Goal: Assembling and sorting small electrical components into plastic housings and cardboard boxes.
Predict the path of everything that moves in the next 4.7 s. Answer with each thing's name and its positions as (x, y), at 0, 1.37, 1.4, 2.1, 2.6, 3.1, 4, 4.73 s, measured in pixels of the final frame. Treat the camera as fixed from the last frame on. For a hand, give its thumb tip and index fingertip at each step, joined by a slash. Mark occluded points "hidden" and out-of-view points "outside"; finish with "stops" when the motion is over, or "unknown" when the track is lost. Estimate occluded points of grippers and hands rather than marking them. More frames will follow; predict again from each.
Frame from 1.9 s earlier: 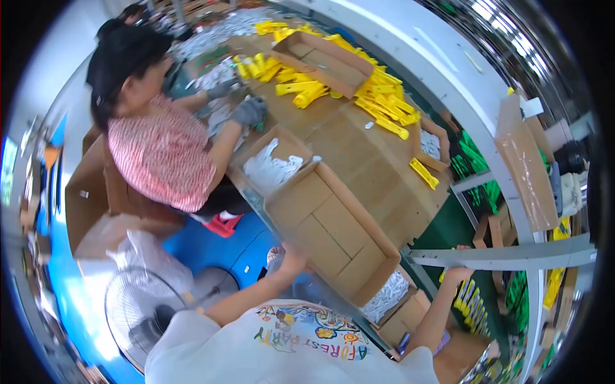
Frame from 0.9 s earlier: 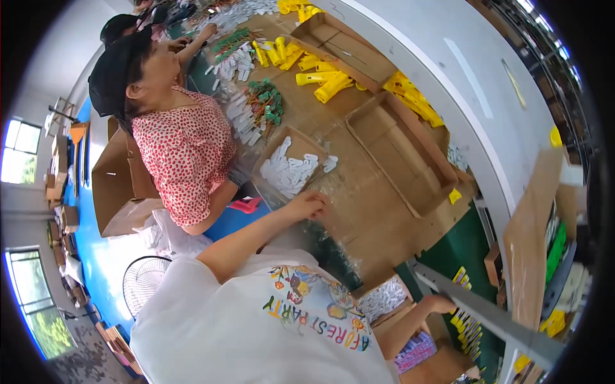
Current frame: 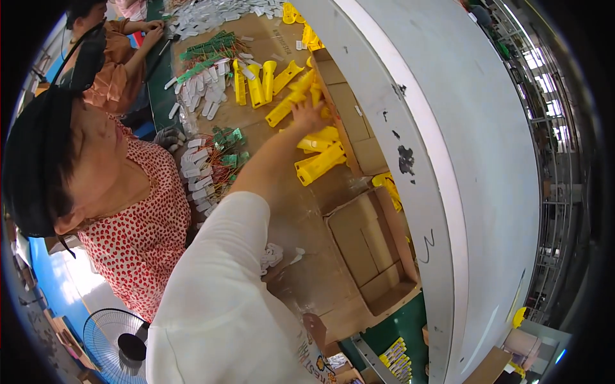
shallow cardboard tray: (373, 250) (373, 250) (373, 250) (373, 250) (373, 250) (373, 250) (411, 289) (385, 234)
bunch of yellow plastic housings: (317, 139) (354, 275) (354, 275) (354, 275) (354, 275) (354, 275) (354, 275) (354, 285)
bundle of green circuit strips with wired white parts: (208, 73) (208, 73) (208, 73) (223, 63) (314, 114) (349, 296) (304, 310) (305, 317)
left hand: (332, 123)/(324, 101) (236, 112)/(233, 105) (230, 106)/(224, 98) (234, 79)/(204, 69) (321, 126)/(303, 105) (336, 269)/(347, 244) (270, 295)/(279, 280) (279, 303)/(295, 283)
right hand: (307, 318)/(307, 315) (325, 278)/(322, 275) (328, 273)/(325, 271) (347, 192)/(343, 192) (358, 238)/(352, 237) (344, 325)/(338, 318) (382, 290)/(376, 284) (353, 285)/(357, 277)

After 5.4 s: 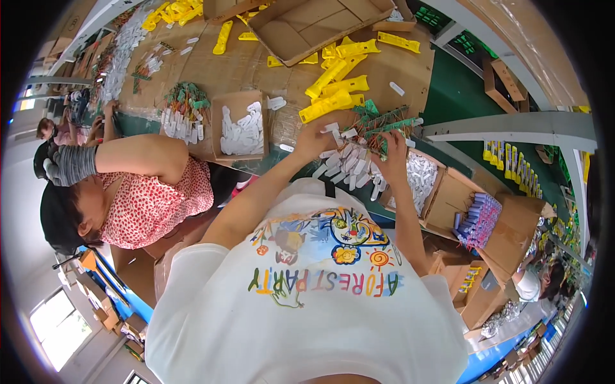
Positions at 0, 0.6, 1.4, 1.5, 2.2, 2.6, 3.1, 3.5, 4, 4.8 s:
shallow cardboard tray: (320, 25) (324, 30) (344, 61) stops
green circuit strip with wired white parts: (382, 144) (405, 150) (337, 133) (336, 134) (341, 148) (352, 138) (337, 151) (330, 141) (328, 138) (336, 128)
left hand: (327, 140)/(326, 126) (304, 76)/(306, 67) (293, 134)/(293, 115) (292, 137)/(290, 120) (300, 153)/(313, 143) (328, 143)/(332, 127) (319, 163)/(329, 154) (308, 123)/(320, 121) (329, 128)/(336, 124) (340, 126)/(342, 122)
right hand: (377, 149)/(382, 139) (419, 169)/(423, 158) (356, 140)/(364, 124) (356, 142)/(363, 125) (362, 156)/(374, 131) (373, 145)/(380, 130) (359, 159)/(356, 154) (338, 143)/(339, 133) (331, 133)/(330, 132) (354, 108)/(361, 98)

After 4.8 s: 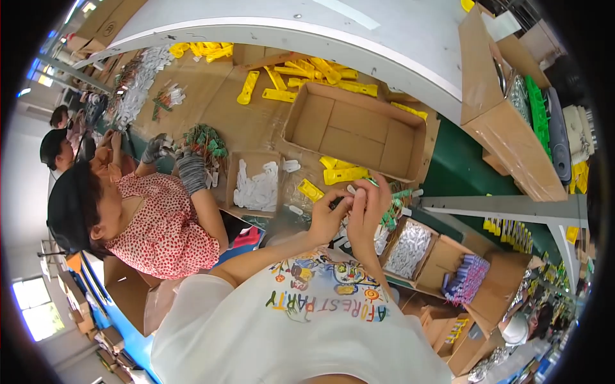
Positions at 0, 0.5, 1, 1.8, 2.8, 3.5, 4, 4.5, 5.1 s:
green circuit strip with wired white parts: (344, 200) (310, 133) (343, 127) stops
green circuit strip with wired white parts: hidden hidden hidden (377, 210) (371, 220) (372, 222) (381, 217) (380, 216) (351, 205)
left hand: (349, 201)/(351, 197) (323, 124)/(322, 118) (326, 91)/(318, 80) (337, 203)/(340, 195) (344, 222)/(341, 209) (335, 218)/(348, 215) (351, 223)/(365, 214) (344, 218)/(350, 212) (330, 197)/(341, 188)
right hand: (365, 190)/(373, 181) (331, 120)/(331, 111) (382, 88)/(384, 86) (403, 219)/(408, 215) (389, 236)/(401, 222) (385, 236)/(389, 226) (392, 233)/(401, 216) (391, 228)/(396, 218) (381, 211)/(373, 205)

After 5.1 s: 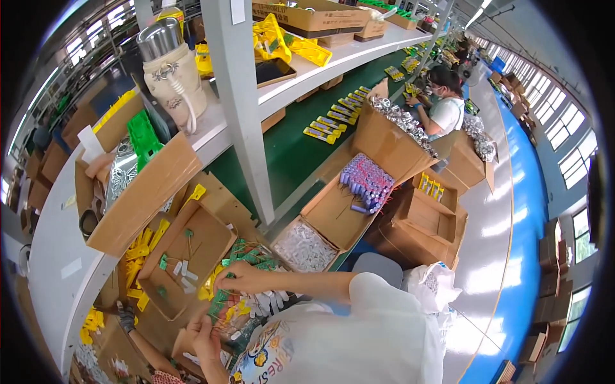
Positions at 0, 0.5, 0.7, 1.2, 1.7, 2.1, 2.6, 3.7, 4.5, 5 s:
green circuit strip with wired white parts: (219, 302) (209, 307) (206, 315) (222, 297) (170, 271) stops
green circuit strip with wired white parts: hidden hidden hidden hidden hidden (236, 264) (231, 293) (212, 303) (224, 303) (214, 323)
left hand: (204, 317)/(203, 305) (191, 310)/(194, 303) (209, 307)/(204, 299) (218, 297)/(211, 292) (147, 274)/(138, 272) (225, 299)/(220, 292) (214, 314)/(207, 306) (191, 330)/(178, 328) (214, 325)/(204, 319) (199, 343)/(205, 323)
right hand: (220, 287)/(217, 288) (212, 293)/(211, 294) (210, 303)/(212, 306) (217, 293)/(208, 292) (161, 231)/(163, 225) (240, 264)/(232, 258) (236, 284)/(225, 272) (225, 298)/(211, 288) (229, 296)/(217, 280) (223, 305)/(216, 307)

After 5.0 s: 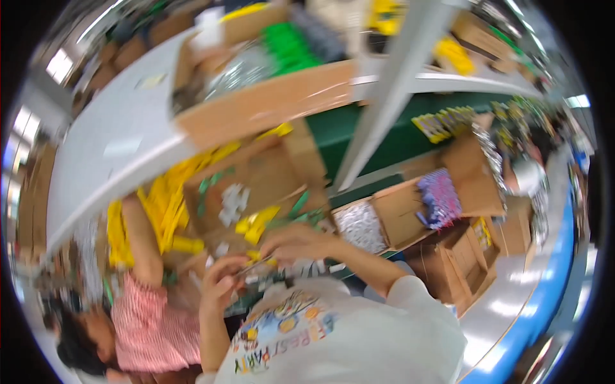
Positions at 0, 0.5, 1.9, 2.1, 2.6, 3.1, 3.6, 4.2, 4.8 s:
green circuit strip with wired white parts: (252, 266) (247, 258) (245, 258) (219, 243) (214, 208) stops
green circuit strip with wired white parts: hidden hidden hidden hidden hidden (289, 260) (266, 273) (270, 270) (277, 271)
left hand: (231, 283)/(243, 263) (232, 254)/(241, 249) (266, 250)/(259, 241) (233, 232)/(225, 225) (215, 255)/(213, 246) (270, 266)/(262, 250) (248, 283)/(233, 271) (244, 285)/(232, 276) (268, 290)/(265, 274)
right hand: (275, 255)/(265, 253) (256, 258)/(256, 250) (260, 238)/(251, 236) (226, 228)/(220, 223) (321, 196)/(321, 191) (310, 254)/(306, 247) (299, 270)/(294, 251) (296, 265)/(291, 254) (295, 268)/(283, 255)

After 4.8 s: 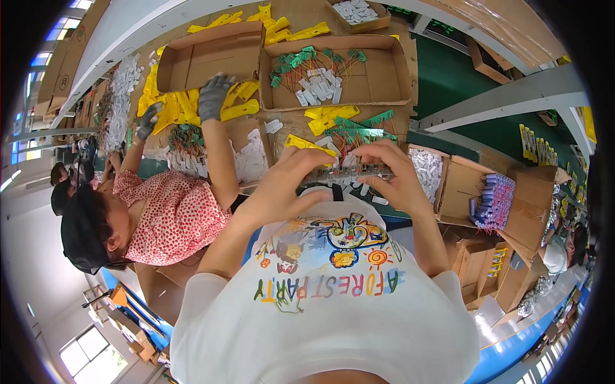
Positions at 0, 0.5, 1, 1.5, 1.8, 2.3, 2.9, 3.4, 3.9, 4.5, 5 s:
green circuit strip with wired white parts: (344, 173) (352, 167) (351, 165) (356, 154) (348, 157) (343, 156) (345, 149) (328, 136) (321, 142) (323, 141) (322, 133)
left hand: (322, 189)/(330, 170) (330, 180)/(333, 165) (325, 174)/(324, 165) (348, 160)/(348, 152) (326, 158)/(328, 154) (325, 168)/(325, 163) (304, 153)/(330, 137) (316, 134)/(324, 132) (297, 125)/(311, 123) (321, 145)/(322, 133) (335, 130)/(332, 120)
right hand: (362, 180)/(360, 160) (365, 174)/(370, 151) (374, 170)/(377, 159) (366, 164)/(365, 147) (356, 161)/(356, 148) (340, 175)/(339, 158) (365, 148)/(361, 143) (341, 149)/(342, 138) (342, 135)/(338, 135) (332, 140)/(337, 132) (334, 123)/(327, 114)

